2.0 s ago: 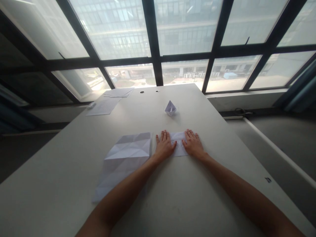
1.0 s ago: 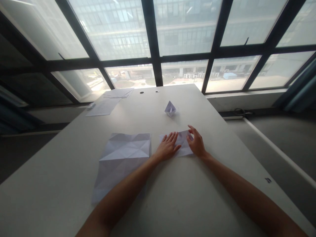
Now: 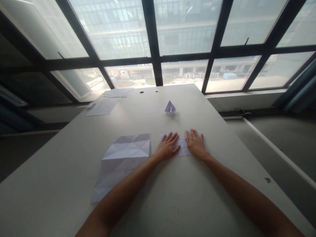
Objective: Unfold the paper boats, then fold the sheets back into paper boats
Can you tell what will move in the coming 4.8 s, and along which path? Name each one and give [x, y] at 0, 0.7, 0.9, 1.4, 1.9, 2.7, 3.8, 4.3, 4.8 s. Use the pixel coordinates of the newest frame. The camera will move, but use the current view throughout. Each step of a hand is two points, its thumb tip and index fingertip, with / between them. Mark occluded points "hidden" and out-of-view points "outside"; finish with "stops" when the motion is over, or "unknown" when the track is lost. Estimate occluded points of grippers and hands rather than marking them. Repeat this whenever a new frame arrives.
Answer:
folded white paper sheet: [181, 145] [177, 146] [176, 146] [176, 147] [173, 146] [179, 144] [177, 149] [180, 146] [181, 145]
left hand: [180, 147]/[179, 135] [175, 143]/[177, 135] [173, 141]/[173, 133] [175, 141]/[175, 134] [170, 137]/[168, 129] [182, 148]/[180, 137] [177, 142]/[180, 139] [180, 148]/[179, 135] [181, 148]/[179, 135]
right hand: [187, 138]/[187, 131] [179, 145]/[176, 136] [179, 145]/[176, 137] [178, 146]/[174, 138] [178, 146]/[174, 138] [183, 144]/[179, 135] [181, 144]/[176, 139] [182, 142]/[183, 133] [187, 139]/[183, 130]

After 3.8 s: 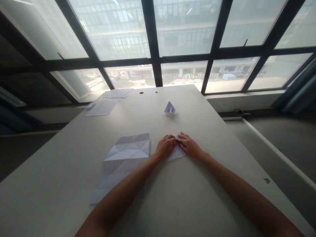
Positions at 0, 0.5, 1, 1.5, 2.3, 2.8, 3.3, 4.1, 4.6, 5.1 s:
folded white paper sheet: [177, 149] [180, 146] [181, 146] [177, 148] [183, 141] [182, 144] [182, 142] [180, 142] stops
left hand: [176, 143]/[180, 140] [180, 148]/[179, 136] [180, 148]/[179, 136] [175, 144]/[176, 135] [167, 142]/[171, 131] [185, 155]/[184, 139] [182, 154]/[180, 137] [181, 150]/[182, 139] [178, 144]/[180, 139] [170, 137]/[171, 137]
right hand: [180, 144]/[175, 139] [182, 142]/[182, 134] [187, 140]/[183, 130] [178, 146]/[175, 136] [188, 138]/[185, 132] [184, 141]/[181, 134] [187, 138]/[182, 137] [184, 141]/[179, 140] [181, 145]/[177, 144] [188, 137]/[184, 134]

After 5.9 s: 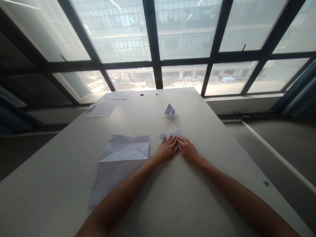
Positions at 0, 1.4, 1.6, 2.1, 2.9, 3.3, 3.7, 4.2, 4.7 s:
left hand: [178, 148]/[179, 138] [171, 142]/[169, 134] [171, 142]/[168, 135] [175, 144]/[177, 138] [175, 146]/[179, 139] [175, 146]/[178, 137] [176, 148]/[178, 137] [177, 148]/[179, 138] [173, 142]/[173, 141]
right hand: [180, 146]/[175, 139] [179, 145]/[179, 137] [180, 144]/[180, 137] [179, 146]/[177, 137] [181, 146]/[176, 140] [178, 147]/[176, 139] [178, 149]/[176, 138] [177, 149]/[176, 138] [183, 141]/[181, 143]

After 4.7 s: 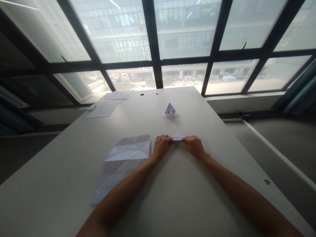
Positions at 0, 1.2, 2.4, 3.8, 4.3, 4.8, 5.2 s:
right hand: [184, 140]/[182, 142] [190, 142]/[186, 135] [178, 145]/[178, 137] [178, 145]/[179, 136] [186, 140]/[187, 132] [182, 143]/[182, 136] [182, 141]/[183, 133]

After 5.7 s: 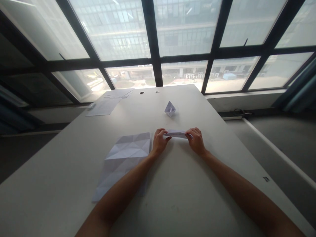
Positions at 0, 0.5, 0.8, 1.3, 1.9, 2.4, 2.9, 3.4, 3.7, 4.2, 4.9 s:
left hand: [170, 137]/[168, 133] [168, 135]/[164, 127] [168, 135]/[167, 133] [170, 137]/[168, 135] [171, 138]/[168, 137] [167, 135]/[167, 133] [167, 138]/[170, 139] [169, 137]/[169, 134] stops

